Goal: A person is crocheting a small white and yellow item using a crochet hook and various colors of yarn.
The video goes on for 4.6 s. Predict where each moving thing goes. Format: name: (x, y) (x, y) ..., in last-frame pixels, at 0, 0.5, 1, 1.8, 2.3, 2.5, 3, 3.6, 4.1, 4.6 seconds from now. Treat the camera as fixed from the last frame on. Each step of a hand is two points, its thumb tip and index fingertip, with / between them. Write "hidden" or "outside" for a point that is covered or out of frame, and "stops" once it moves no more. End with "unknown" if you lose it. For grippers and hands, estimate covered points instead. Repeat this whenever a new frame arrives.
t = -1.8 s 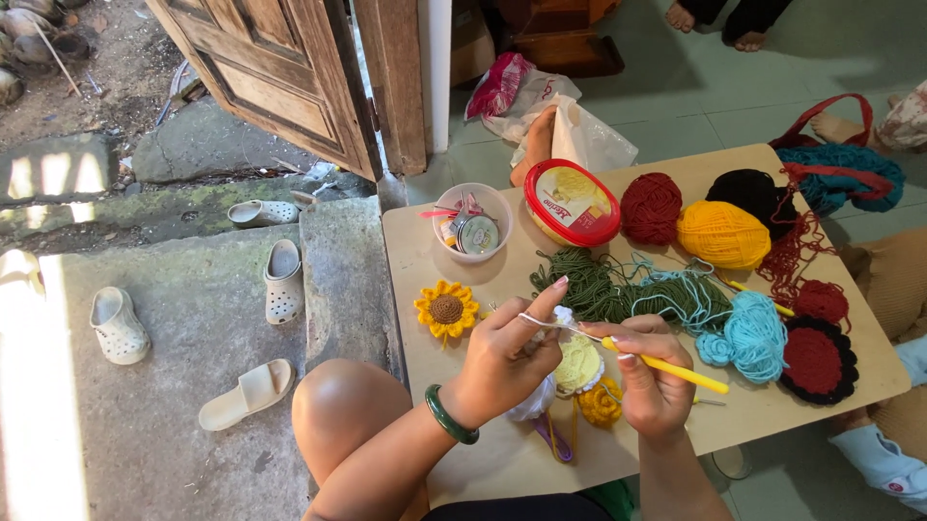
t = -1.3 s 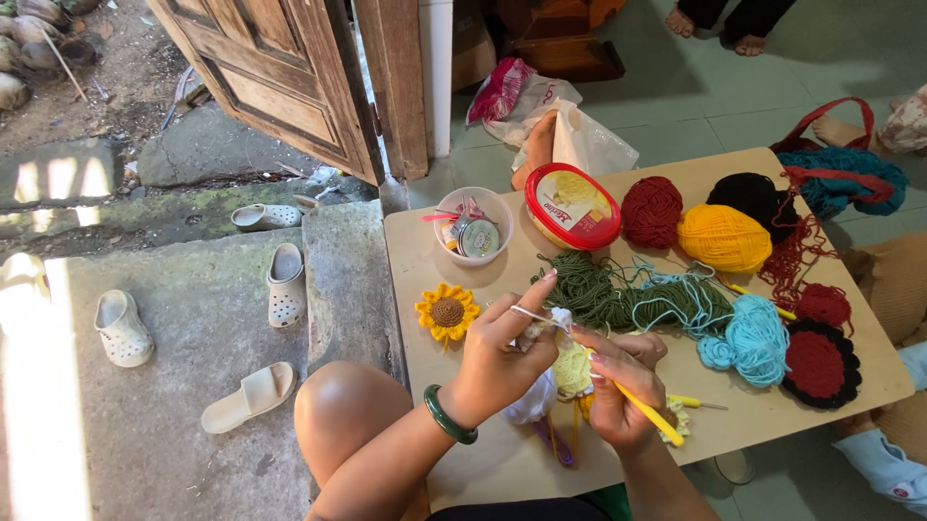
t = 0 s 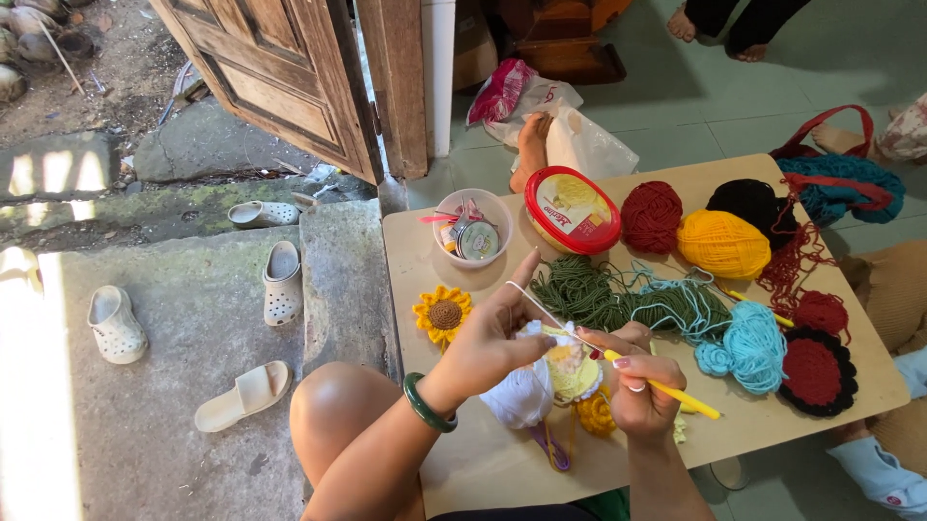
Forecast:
yellow-handled crochet hook: (653, 382) (654, 354) (655, 372) (651, 375) (644, 382) (639, 388) (641, 384) (642, 385) (654, 403) (656, 392)
white and yellow crochet piece: (559, 357) (549, 361) (547, 358) (545, 374) (550, 368) (553, 370) (547, 384) (532, 391) (528, 393) (525, 397)
left hand: (551, 342)/(536, 251) (541, 347)/(568, 275) (566, 360)/(560, 270) (558, 373)/(564, 268) (563, 359)/(552, 252) (569, 358)/(554, 256) (555, 380)/(563, 269) (545, 388)/(571, 275) (537, 391)/(583, 291) (539, 398)/(597, 306)
right hand: (628, 367)/(625, 372) (638, 356)/(627, 348) (633, 369)/(625, 361) (631, 375)/(627, 368) (621, 379)/(620, 370) (618, 388)/(618, 377) (623, 387)/(622, 378) (627, 390)/(626, 381) (633, 407)/(622, 408) (630, 395)/(621, 396)

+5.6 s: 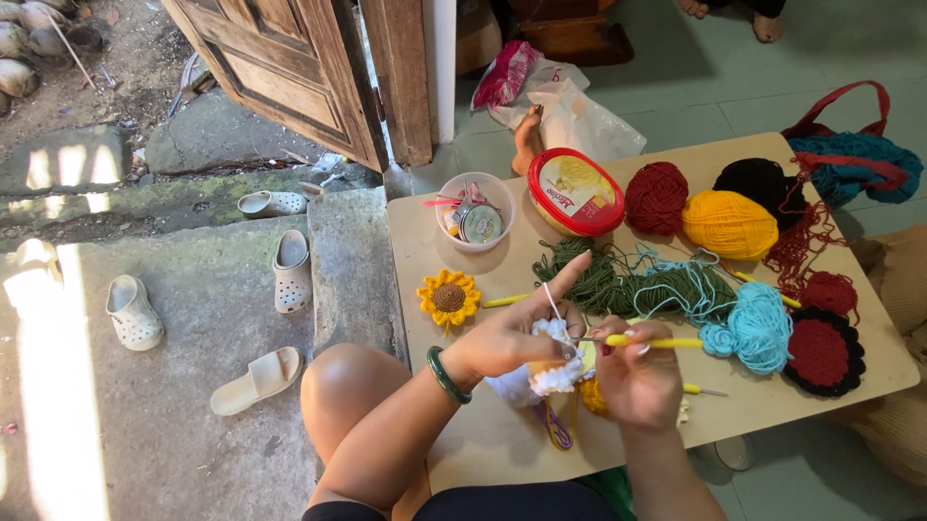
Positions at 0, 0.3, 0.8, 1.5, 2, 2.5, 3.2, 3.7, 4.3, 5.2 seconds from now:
yellow-handled crochet hook: (646, 343) (623, 385) (608, 383) (653, 381) (669, 354) (607, 387) (632, 392) (646, 383) (670, 386) (638, 390)
white and yellow crochet piece: (555, 360) (560, 358) (565, 353) (553, 366) (547, 371) (564, 362) (560, 366) (561, 376) (547, 371) (558, 381)
left hand: (569, 358)/(588, 257) (569, 351)/(574, 253) (580, 350)/(569, 262) (569, 349)/(576, 261) (562, 359)/(587, 272) (585, 348)/(591, 274) (574, 355)/(581, 267) (577, 359)/(593, 276) (567, 356)/(588, 277) (573, 366)/(599, 289)
right hand: (638, 345)/(631, 339) (607, 365)/(595, 368) (592, 363)/(583, 371) (648, 386)/(630, 384) (656, 358)/(648, 348) (594, 374)/(585, 375) (609, 385)/(599, 379) (639, 389)/(623, 387) (655, 388)/(645, 381) (624, 396)/(613, 394)

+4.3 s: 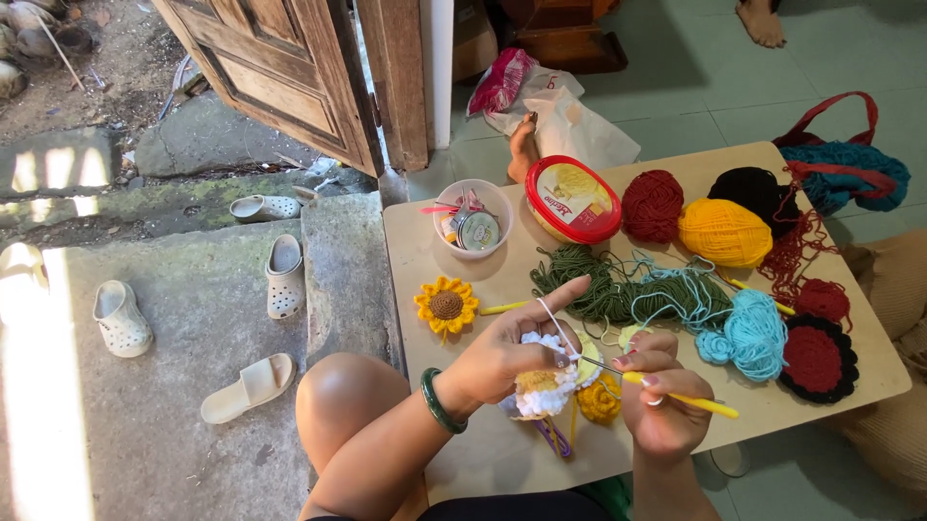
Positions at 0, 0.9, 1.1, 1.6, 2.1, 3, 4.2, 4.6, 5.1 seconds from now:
yellow-handled crochet hook: (668, 392) (635, 397) (652, 387) (649, 360) (645, 361) (660, 344) (629, 281) (601, 245) (625, 276)
white and yellow crochet piece: (545, 378) (555, 388) (543, 377) (556, 377) (564, 372) (577, 361) (548, 294) (528, 272) (537, 304)
left hand: (565, 362)/(585, 283) (570, 372)/(596, 294) (562, 358)/(588, 331) (574, 358)/(597, 298) (563, 343)/(592, 298) (571, 348)/(556, 268) (532, 302)/(517, 238) (515, 281)/(479, 215) (523, 296)/(502, 231)
right hand: (652, 395)/(642, 387) (622, 402)/(610, 401) (639, 387)/(630, 392) (635, 369)/(630, 352) (627, 360)/(623, 351) (654, 347)/(636, 340) (624, 285)/(610, 283) (598, 252)/(585, 250) (606, 279)/(591, 280)

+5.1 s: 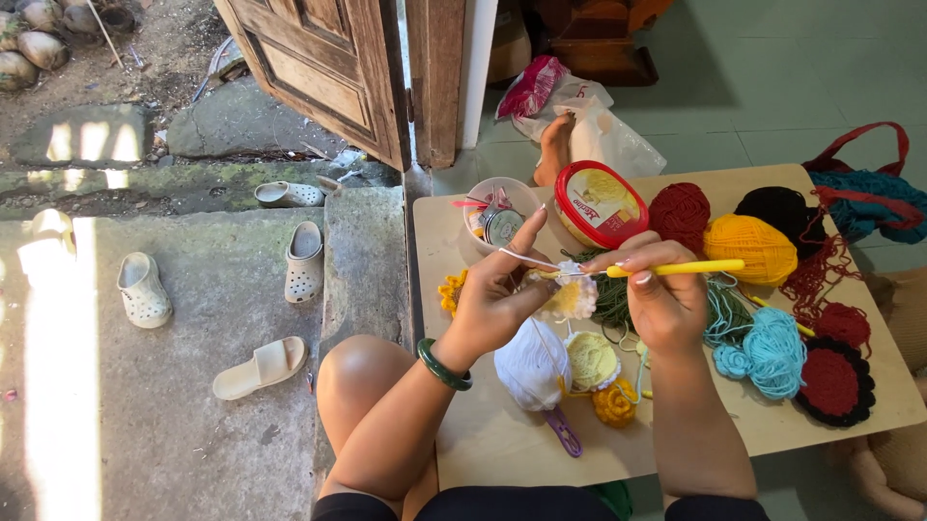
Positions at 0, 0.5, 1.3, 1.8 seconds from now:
yellow-handled crochet hook: (660, 269) (661, 276) (648, 325) (635, 345)
left hand: (555, 284)/(542, 219) (555, 288)/(554, 229) (549, 286)/(552, 228) (553, 292)/(559, 232)
right hand: (642, 271)/(625, 273) (640, 276)/(625, 275) (604, 317)/(599, 306) (614, 327)/(606, 321)

